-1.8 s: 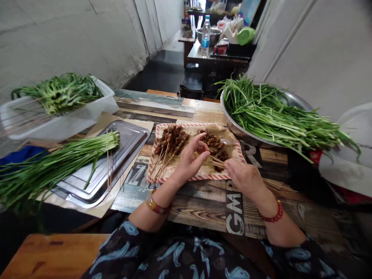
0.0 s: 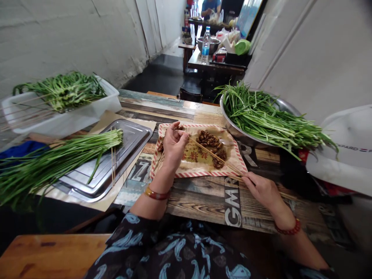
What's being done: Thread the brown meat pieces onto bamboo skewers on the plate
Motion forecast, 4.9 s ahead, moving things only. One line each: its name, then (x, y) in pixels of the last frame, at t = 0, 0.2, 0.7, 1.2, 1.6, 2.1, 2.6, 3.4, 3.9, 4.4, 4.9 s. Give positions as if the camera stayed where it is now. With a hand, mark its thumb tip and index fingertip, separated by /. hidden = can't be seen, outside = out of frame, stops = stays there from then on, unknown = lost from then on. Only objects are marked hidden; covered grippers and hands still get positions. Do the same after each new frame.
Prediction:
bamboo skewer: (220, 159) (221, 157) (227, 157) (227, 163) hidden hidden hidden hidden hidden (242, 152) (243, 152)
left hand: (188, 133)/(180, 124) (187, 132)/(178, 123) (194, 136)/(186, 126) (207, 144)/(200, 133) (196, 136)/(190, 128) (197, 136)/(191, 129) (198, 137)/(192, 129) (199, 137)/(193, 130) (199, 137)/(194, 130) (202, 144)/(202, 136) (203, 146)/(203, 143)
right hand: (244, 180)/(243, 181) (245, 183)/(244, 183) (259, 174)/(257, 176) (225, 163)/(219, 161) (225, 181)/(222, 183) (227, 185)/(222, 185) (229, 182)/(224, 183) (230, 186)/(228, 188) (230, 187)/(228, 191) (236, 147)/(231, 146) (236, 148)/(231, 146)

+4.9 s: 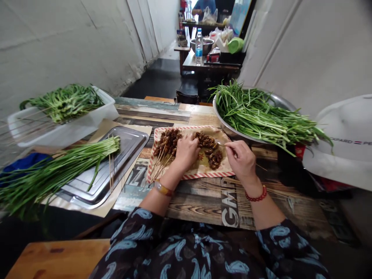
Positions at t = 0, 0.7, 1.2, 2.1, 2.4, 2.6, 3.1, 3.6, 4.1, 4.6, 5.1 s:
brown meat piece: hidden (195, 141) (201, 142) (201, 139) (201, 139) (201, 138) (201, 140) (203, 142) stops
left hand: (199, 148)/(198, 145) (197, 145)/(197, 142) (202, 145)/(200, 139) (200, 143)/(198, 137) (200, 143)/(198, 137) (200, 143)/(198, 137) (201, 143)/(199, 138) (203, 146)/(202, 141) (205, 148)/(205, 144) (204, 148)/(204, 134) (203, 146)/(203, 140)
right hand: (228, 148)/(224, 147) (225, 151)/(221, 149) (223, 154)/(217, 148) (225, 153)/(218, 146) (225, 152)/(219, 146) (225, 153)/(219, 146) (225, 153)/(218, 147) (228, 153)/(220, 148) (227, 153)/(220, 149) stops

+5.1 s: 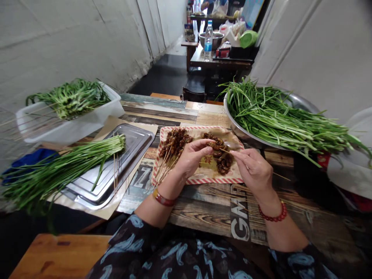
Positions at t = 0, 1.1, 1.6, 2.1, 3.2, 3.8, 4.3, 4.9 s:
bamboo skewer: (249, 161) (247, 164) (243, 163) (242, 168) (243, 159) (246, 157) (244, 156) (243, 157)
brown meat piece: (216, 146) (219, 149) (220, 151) (223, 155) (221, 148) stops
left hand: (214, 149)/(214, 142) (217, 150)/(219, 145) (217, 152)/(220, 147) (223, 156)/(225, 153) (216, 149)/(216, 138) (203, 146)/(207, 142) (202, 146)/(203, 146) (202, 149)/(204, 148)
right hand: (237, 159)/(230, 152) (235, 160)/(227, 154) (233, 160)/(226, 155) (230, 159)/(230, 158) (235, 157)/(230, 157) (240, 153)/(236, 154) stops

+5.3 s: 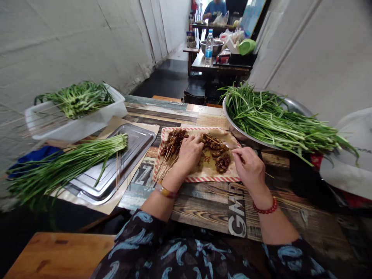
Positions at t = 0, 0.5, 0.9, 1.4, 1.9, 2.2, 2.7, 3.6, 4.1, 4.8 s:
left hand: (202, 148)/(202, 149) (203, 141)/(202, 138) (200, 137)/(196, 136) (202, 139)/(198, 137) (202, 139)/(198, 136) (202, 139)/(204, 134) (200, 137)/(199, 136) (198, 135)/(193, 139) stops
right hand: (235, 154)/(232, 154) (235, 154)/(231, 152) (231, 157)/(225, 152) (231, 157)/(225, 152) (231, 158)/(225, 153) (232, 157)/(226, 152) (232, 157)/(227, 152) (231, 159)/(225, 153) stops

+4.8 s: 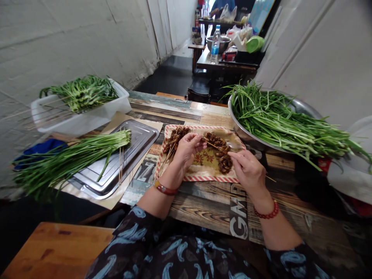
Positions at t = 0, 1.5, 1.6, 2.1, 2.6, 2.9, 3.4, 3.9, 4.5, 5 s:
brown meat piece: (204, 139) (210, 144) (210, 144) (212, 143) (209, 140) (210, 142) (216, 146) (217, 149) (217, 146) (215, 146)
left hand: (204, 135)/(198, 138) (211, 141)/(206, 142) (212, 142)/(206, 143) (210, 138)/(212, 136) (206, 136)/(208, 135) (208, 138)/(210, 137) (213, 141)/(214, 137) (219, 146)/(220, 146) (212, 140)/(215, 136) (210, 139)/(212, 138)

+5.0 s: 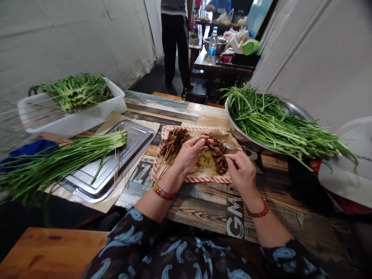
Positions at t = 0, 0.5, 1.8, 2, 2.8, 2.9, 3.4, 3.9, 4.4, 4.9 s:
bamboo skewer: (232, 160) (243, 153) (231, 153) (229, 155) stops
brown meat piece: (219, 153) (227, 148) (222, 149) stops
brown meat piece: (212, 148) (221, 146) (215, 146) (214, 147) (212, 146) (212, 146) (211, 144) (213, 147) stops
left hand: (207, 141)/(209, 140) (217, 150)/(219, 145) (199, 138)/(195, 132) (196, 136)/(194, 131) (195, 136)/(194, 131) (196, 136)/(194, 133) (195, 136)/(193, 131) (193, 134)/(192, 130) (193, 134)/(191, 133) (192, 134)/(191, 134)
right hand: (228, 159)/(224, 159) (241, 153)/(235, 153) (235, 157)/(230, 156) (233, 158)/(228, 157) (229, 159)/(224, 157) (229, 158)/(224, 157) (229, 159)/(224, 156) stops

